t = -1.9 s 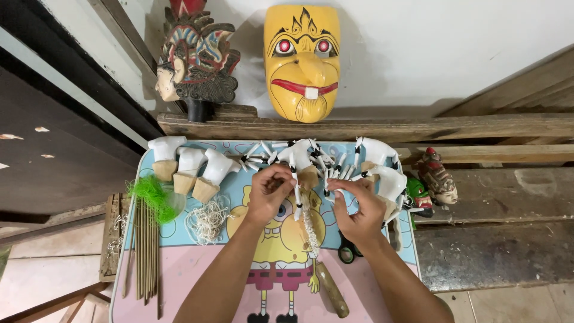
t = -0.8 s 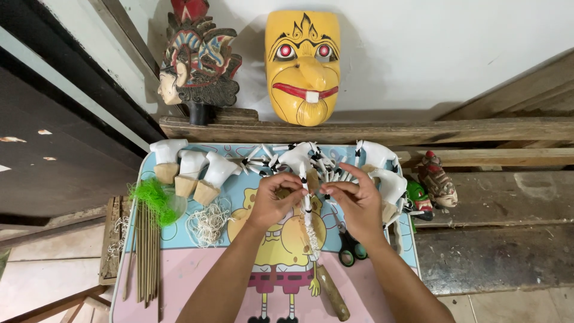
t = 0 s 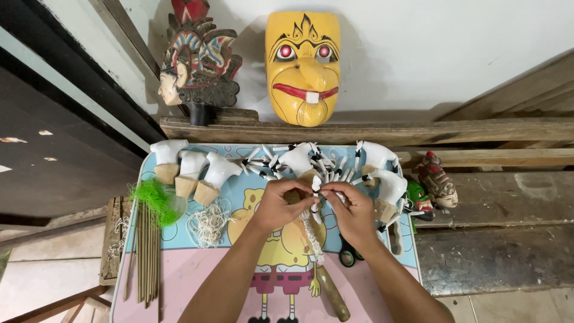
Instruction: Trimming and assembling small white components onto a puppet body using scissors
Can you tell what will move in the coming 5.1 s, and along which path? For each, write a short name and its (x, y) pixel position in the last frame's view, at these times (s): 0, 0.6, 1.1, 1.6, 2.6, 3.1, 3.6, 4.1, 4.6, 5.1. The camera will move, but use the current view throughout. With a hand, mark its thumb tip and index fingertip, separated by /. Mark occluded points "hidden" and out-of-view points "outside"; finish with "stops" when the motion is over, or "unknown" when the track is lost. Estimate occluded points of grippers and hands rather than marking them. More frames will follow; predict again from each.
white jointed puppet arm with black bands: (316, 196) (304, 193) (304, 192) (307, 192) (309, 197) (308, 196) (308, 198) stops
right hand: (325, 192)/(320, 189) (322, 193)/(317, 189) (317, 201)/(312, 196) (318, 205)/(316, 216) (315, 208)/(322, 222) stops

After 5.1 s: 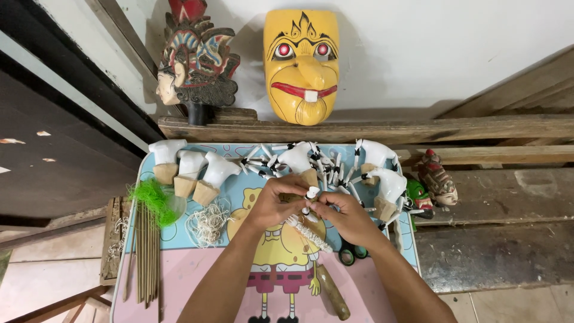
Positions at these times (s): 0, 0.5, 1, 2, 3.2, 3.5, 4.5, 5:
left hand: (310, 203)/(308, 198) (309, 201)/(306, 198) (310, 198)/(308, 194) (317, 208)/(312, 185) (319, 211)/(313, 191) stops
right hand: (315, 206)/(319, 219) (314, 208)/(310, 207) (316, 204)/(312, 197) (332, 186)/(330, 179) stops

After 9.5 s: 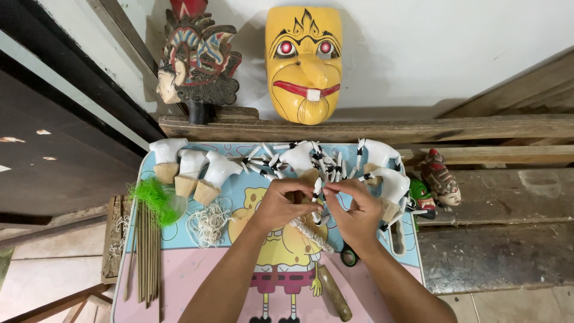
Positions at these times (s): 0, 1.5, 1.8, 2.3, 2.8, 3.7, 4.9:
white jointed puppet arm with black bands: (316, 197) (305, 197) (302, 198) (300, 198) (288, 191) (276, 181) (277, 181)
white puppet torso with wooden base: (300, 159) (300, 159) (300, 159) (300, 159) (301, 159) (314, 163) (309, 168)
left hand: (321, 209)/(316, 196) (311, 199)/(308, 203) (308, 192)/(315, 183) (314, 192)/(314, 187) (296, 176)/(298, 176) (277, 162)/(280, 167) (284, 163)/(280, 166)
right hand: (324, 191)/(329, 185) (325, 186)/(323, 185) (324, 188)/(322, 187) (314, 192)/(316, 192) (302, 193)/(310, 165) (312, 189)/(327, 175) (309, 190)/(321, 182)

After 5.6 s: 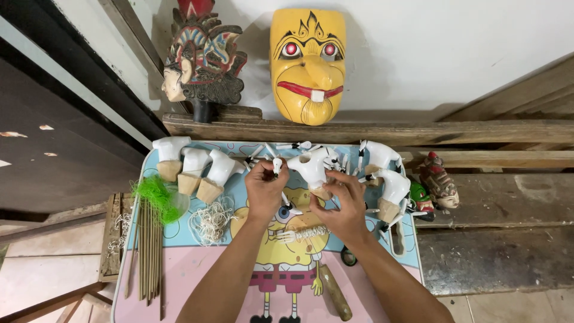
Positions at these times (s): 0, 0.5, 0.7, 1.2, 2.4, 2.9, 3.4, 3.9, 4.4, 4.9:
white jointed puppet arm with black bands: (281, 184) (280, 186) (281, 187) (283, 185) (293, 200) (293, 203) (291, 201) (291, 199) (290, 198) (288, 193)
white puppet torso with wooden base: (313, 170) (314, 173) (316, 174) (316, 173) (326, 190) (325, 190) (324, 187) (324, 185) (324, 185) (328, 181)
left hand: (285, 167)/(280, 172) (285, 171)/(277, 177) (288, 172)/(278, 179) (290, 167)/(283, 174) (303, 186)/(288, 188) (305, 190)/(295, 193) (304, 189)/(294, 193) (301, 186)/(287, 187) (301, 184)/(288, 186) (300, 176)/(296, 181)
right hand: (315, 191)/(323, 188) (318, 184)/(325, 188) (319, 185)/(332, 186) (311, 186)/(327, 185) (323, 195)/(324, 187) (325, 189)/(327, 194) (324, 189)/(324, 194) (321, 223)/(319, 219) (305, 213)/(314, 210) (318, 188)/(318, 170)

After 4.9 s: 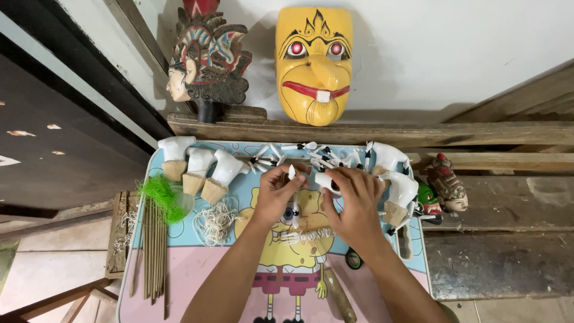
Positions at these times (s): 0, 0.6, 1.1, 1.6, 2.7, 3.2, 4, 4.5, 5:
right hand: (323, 188)/(324, 170) (327, 189)/(326, 173) (331, 187)/(329, 173) (332, 186)/(328, 172) (317, 183)/(312, 180) (320, 182)/(312, 180) (321, 180)/(318, 172) (321, 180)/(321, 170) (320, 180)/(325, 168)

